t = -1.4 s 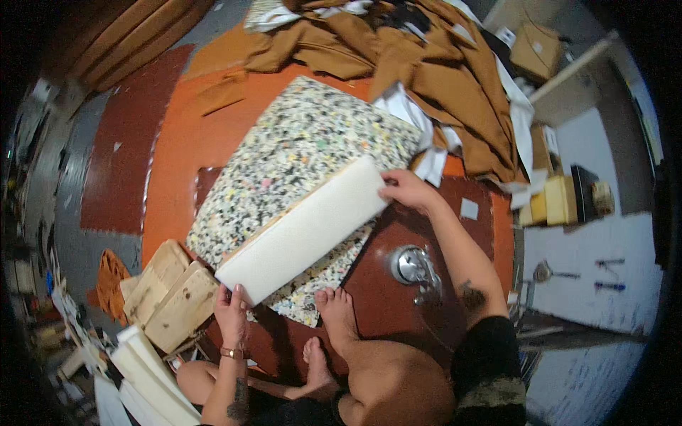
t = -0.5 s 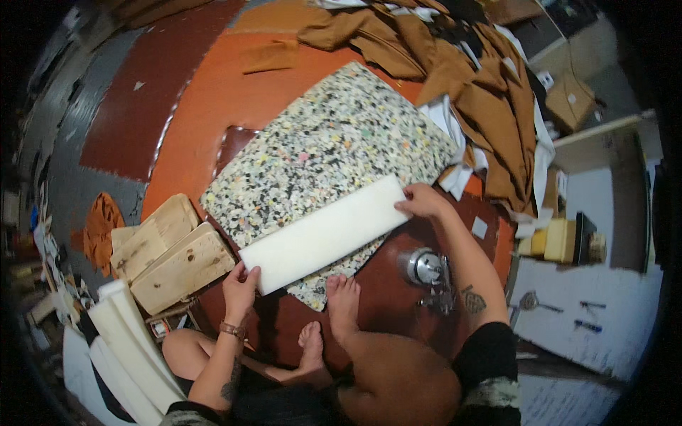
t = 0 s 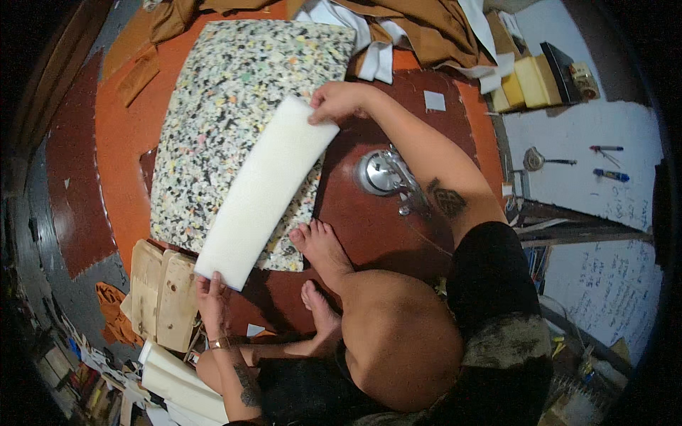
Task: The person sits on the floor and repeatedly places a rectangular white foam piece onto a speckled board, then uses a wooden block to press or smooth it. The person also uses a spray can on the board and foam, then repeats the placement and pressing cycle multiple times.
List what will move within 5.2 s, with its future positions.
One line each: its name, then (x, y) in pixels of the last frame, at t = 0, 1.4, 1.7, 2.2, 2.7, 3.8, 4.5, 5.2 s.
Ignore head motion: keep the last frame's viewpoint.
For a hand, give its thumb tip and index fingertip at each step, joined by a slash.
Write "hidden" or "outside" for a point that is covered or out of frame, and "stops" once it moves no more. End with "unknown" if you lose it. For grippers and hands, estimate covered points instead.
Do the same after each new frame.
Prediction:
white foam-padded wooden panel: (263, 190) (259, 190) (259, 191) (258, 190) (261, 189) (264, 220) (251, 220) (265, 216)
left hand: (215, 275)/(214, 271) (205, 273)/(208, 266) (206, 271)/(208, 266) (205, 270)/(208, 266) (208, 268)/(213, 264) (219, 285)/(212, 277) (209, 251)/(203, 246) (220, 251)/(214, 250)
right hand: (310, 125)/(314, 117) (299, 120)/(305, 116) (297, 116)/(306, 119) (300, 121)/(306, 116) (305, 118)/(316, 115) (332, 152)/(336, 145) (309, 241)/(277, 231) (324, 244)/(295, 227)

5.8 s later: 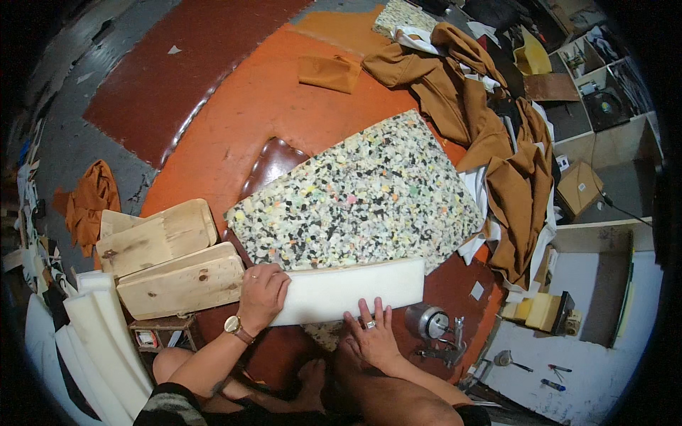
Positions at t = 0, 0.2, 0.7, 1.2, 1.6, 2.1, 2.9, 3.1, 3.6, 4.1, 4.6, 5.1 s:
white foam-padded wooden panel: (339, 293) (340, 292) (359, 292) (364, 290) (355, 295) (336, 290) (320, 324) (401, 328) (477, 360) (474, 334) stops
knotty wooden board marked 208: (181, 282) (181, 282) (181, 282) (181, 282) (181, 282) (181, 282) (181, 282) (181, 282) (181, 282) (181, 282) (180, 279) (209, 247)
left hand: (287, 283)/(286, 278) (287, 280)/(284, 274) (295, 314)/(318, 269) (303, 321)/(316, 263) (310, 291)/(302, 262) (260, 288)/(249, 288) (193, 305)/(204, 299) (172, 293)/(195, 277) (233, 324)/(232, 314) (241, 338)/(234, 333) (189, 297)/(184, 260) (216, 288)/(177, 231)
right hand: (351, 339)/(346, 313) (348, 341)/(347, 314) (353, 296)/(340, 269) (342, 297)/(341, 269) (369, 272)/(387, 250) (413, 253)/(413, 266) (403, 284)/(387, 279) (470, 306)/(448, 295) (456, 398)/(452, 385) (444, 350)/(453, 347) (413, 341)/(426, 332) (421, 334)/(430, 327)

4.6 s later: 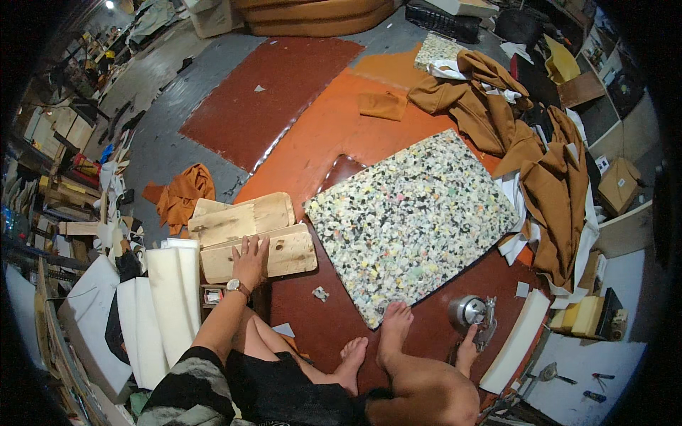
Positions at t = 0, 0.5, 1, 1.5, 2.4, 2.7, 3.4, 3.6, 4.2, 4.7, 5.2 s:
knotty wooden board marked 208: (259, 253) (290, 219) (327, 229) (327, 229) (327, 229) (343, 219) (417, 245) stops
metal glue spray gun: (472, 314) (472, 314) (472, 314) (472, 314) (472, 313) (481, 309) (485, 300) (484, 300) (488, 297) (462, 293) (432, 294)
left hand: (262, 271)/(266, 238) (289, 255)/(268, 204) (255, 248)/(230, 222) (237, 277)/(220, 252) (239, 212)/(220, 191) (306, 267)/(301, 221) (254, 273)/(249, 255) (223, 307)/(217, 299) (228, 299)/(224, 299) stops
right hand: (455, 338)/(470, 334) (464, 333)/(475, 332) (470, 325)/(477, 326) (475, 320)/(476, 322) (464, 328)/(472, 322) (473, 324)/(477, 317) (486, 311)/(490, 297) (487, 308)/(490, 297) (488, 301)/(496, 293) (461, 299)/(469, 290) (431, 304)/(438, 292)

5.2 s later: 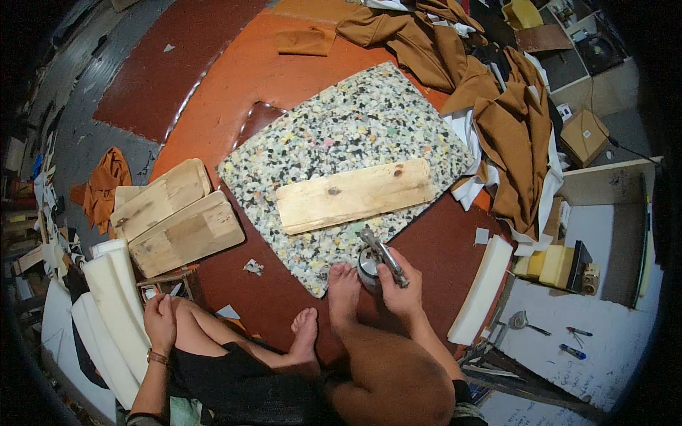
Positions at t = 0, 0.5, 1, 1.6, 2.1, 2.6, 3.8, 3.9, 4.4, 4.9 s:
white foam strip: (113, 311) (113, 311) (113, 311) (113, 311) (113, 311) (125, 323) (109, 266) (147, 254) (260, 231) (320, 253)
metal glue spray gun: (376, 263) (352, 267) (372, 280) (433, 263) (443, 243) (376, 254) (391, 283) (384, 287) (431, 273) (439, 276)
left hand: (166, 298)/(164, 297) (166, 298)/(165, 298) (166, 297)/(163, 296) (165, 296)/(162, 296) (153, 297)/(153, 293) (129, 343)/(118, 343) (106, 300)/(105, 289) (136, 287)/(138, 277) (236, 275)/(234, 258) (269, 284)/(272, 261)
right hand: (378, 267)/(385, 250) (350, 273)/(353, 253) (373, 286)/(377, 267) (439, 258)/(445, 247) (452, 229)/(455, 221) (384, 232)/(386, 228) (398, 275)/(406, 263) (391, 282)/(396, 267) (432, 290)/(437, 279) (463, 302)/(487, 289)

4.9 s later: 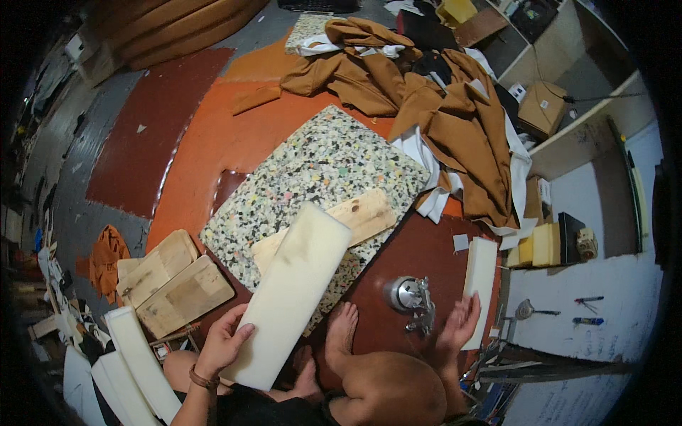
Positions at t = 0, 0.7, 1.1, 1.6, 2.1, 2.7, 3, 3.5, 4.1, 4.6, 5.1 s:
knotty wooden board marked 208: (357, 218) (357, 218) (357, 218) (324, 230) (318, 225) (335, 225) (409, 202) (356, 213) (363, 220) (270, 160) (247, 244)
white foam strip: (288, 295) (219, 199) (253, 217) (233, 232) (204, 233) (172, 233) (243, 241) (253, 230) (253, 230) (285, 244) (289, 240)
left hand: (254, 328)/(254, 308) (205, 247)/(207, 235) (229, 234)/(240, 234) (220, 253)/(230, 250) (187, 259)/(201, 253) (172, 262)/(170, 256) (253, 275)/(251, 275) (322, 318)/(253, 239) (320, 322)/(272, 254) (222, 245)/(215, 236) (217, 281)/(204, 220)
right hand: (444, 311)/(469, 292) (394, 211)/(384, 214) (353, 257)/(348, 260) (343, 245)/(340, 245) (336, 230)/(333, 226) (358, 237)/(355, 229) (446, 224)/(446, 206) (423, 225)/(417, 206) (424, 247)/(395, 202) (341, 249)/(347, 186) (309, 279)/(286, 243)

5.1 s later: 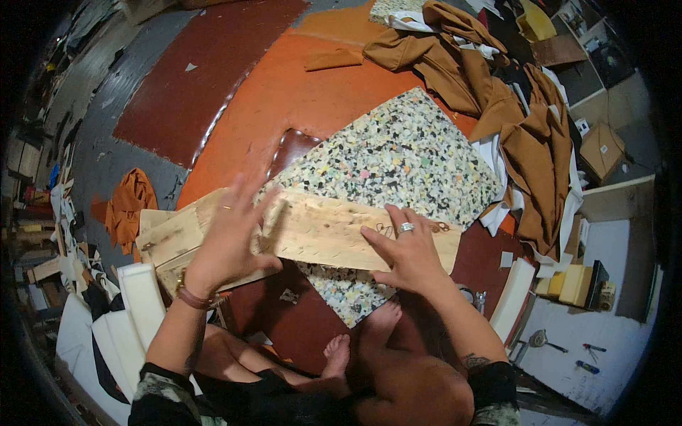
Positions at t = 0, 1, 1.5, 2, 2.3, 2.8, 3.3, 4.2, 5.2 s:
white foam strip: (351, 221) (368, 214) hidden hidden hidden hidden hidden hidden (352, 220)
left hand: (273, 259)/(271, 187) (301, 262)/(333, 213) (292, 259)/(318, 207) (292, 253)/(317, 206) (296, 255)/(323, 209) (299, 257)/(326, 211) (304, 253)/(334, 204) (274, 193)/(262, 179) (279, 250)/(261, 225)
right hand: (377, 272)/(365, 230) (406, 275)/(409, 228) (424, 258)/(425, 252) (418, 257)/(421, 250) (419, 259)/(421, 253) (422, 260)/(424, 255) (427, 257)/(426, 254) (431, 257)/(431, 254) (427, 260)/(431, 250)

